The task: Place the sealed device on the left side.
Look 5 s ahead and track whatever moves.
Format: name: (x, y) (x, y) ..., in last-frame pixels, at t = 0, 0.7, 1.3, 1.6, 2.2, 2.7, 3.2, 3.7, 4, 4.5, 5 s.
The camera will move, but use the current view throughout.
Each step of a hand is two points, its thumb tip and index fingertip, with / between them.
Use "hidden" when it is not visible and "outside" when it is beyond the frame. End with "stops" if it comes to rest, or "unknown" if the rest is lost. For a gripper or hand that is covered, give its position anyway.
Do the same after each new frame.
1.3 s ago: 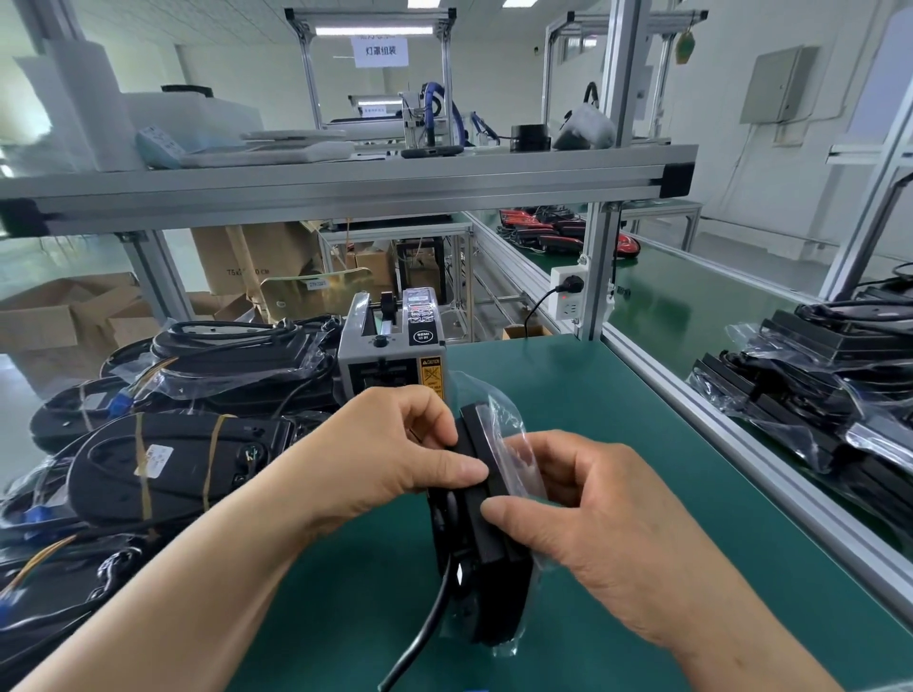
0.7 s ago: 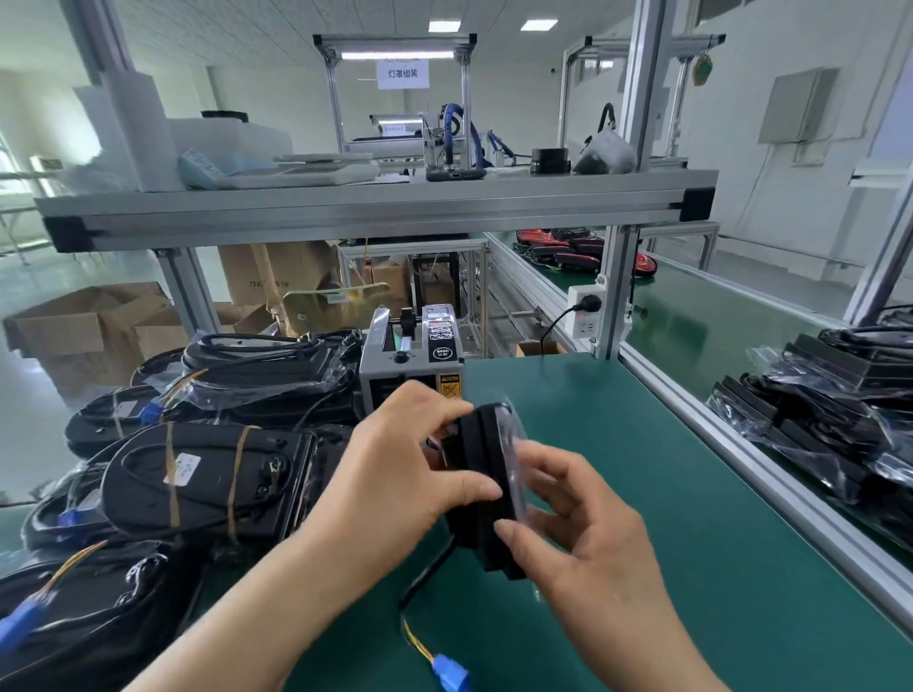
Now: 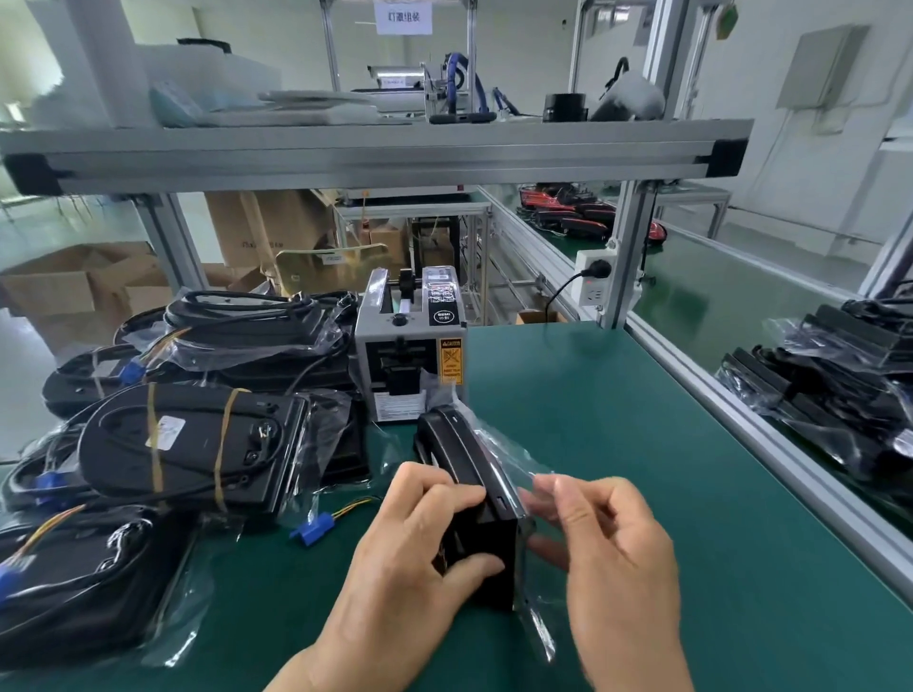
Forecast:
black device in clear plastic wrap with cable: (478, 511) (475, 497) (488, 503) (492, 533) (491, 533) (490, 532) (487, 527) (481, 523) (483, 511) (498, 497) (493, 498)
left hand: (501, 566)/(486, 493) (399, 363)/(403, 371) (469, 406)/(453, 422) (511, 489)/(500, 500) (511, 495)/(506, 507) (508, 491)/(487, 503) (497, 470)/(473, 488) (478, 481)/(480, 471) (474, 484)/(472, 479) (394, 366)/(398, 373) (396, 363)/(392, 364)
right hand: (549, 482)/(539, 498) (510, 506)/(534, 521) (518, 492)/(527, 497) (513, 497)/(516, 500) (512, 497)/(515, 505) (511, 496)/(515, 504) (516, 493)/(513, 497) (488, 492)/(511, 480) (461, 437)/(498, 428) (497, 426)/(502, 405) (491, 428)/(500, 404)

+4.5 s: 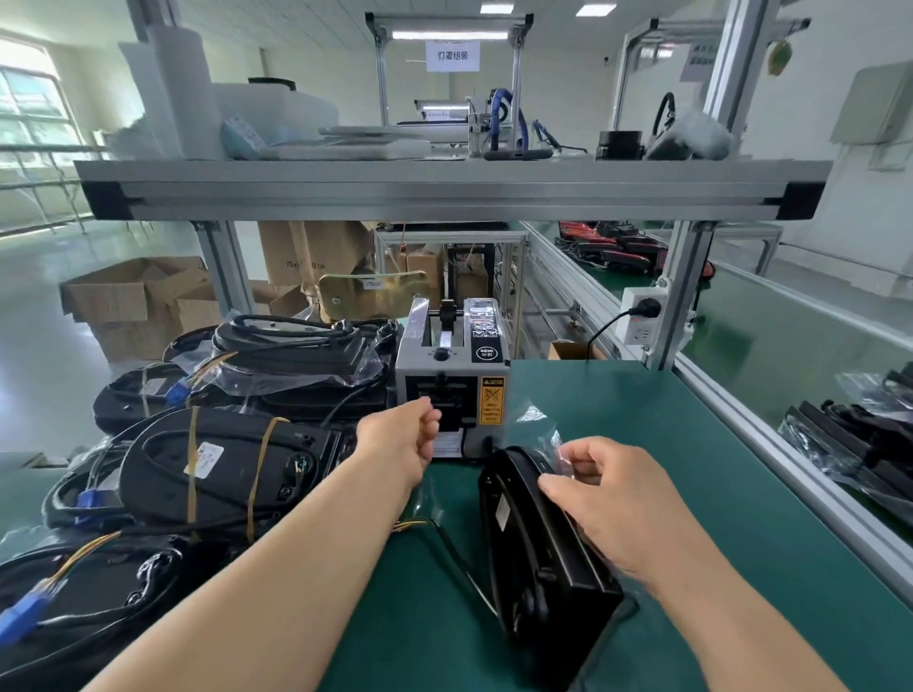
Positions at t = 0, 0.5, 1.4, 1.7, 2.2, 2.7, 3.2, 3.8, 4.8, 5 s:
black device in clear plastic wrap with cable: (542, 559) (536, 560) (525, 572) (525, 572) (524, 572) (520, 571) (519, 570) (515, 579) (544, 678) outside
left hand: (433, 402)/(436, 409) (435, 399)/(431, 400) (514, 456)/(511, 468) (519, 455)/(511, 468) (517, 456)/(504, 455) (520, 455)/(501, 444) (501, 462)/(503, 449) (506, 460)/(516, 447) (447, 557)/(401, 458) outside/(278, 605)
right hand: (543, 478)/(548, 454) (537, 481)/(546, 453) (544, 460)/(526, 464) (543, 461)/(526, 458) (541, 462)/(526, 458) (539, 465)/(521, 459) (538, 470)/(520, 470) (484, 508)/(500, 454) (545, 613)/(486, 529) outside/(285, 617)

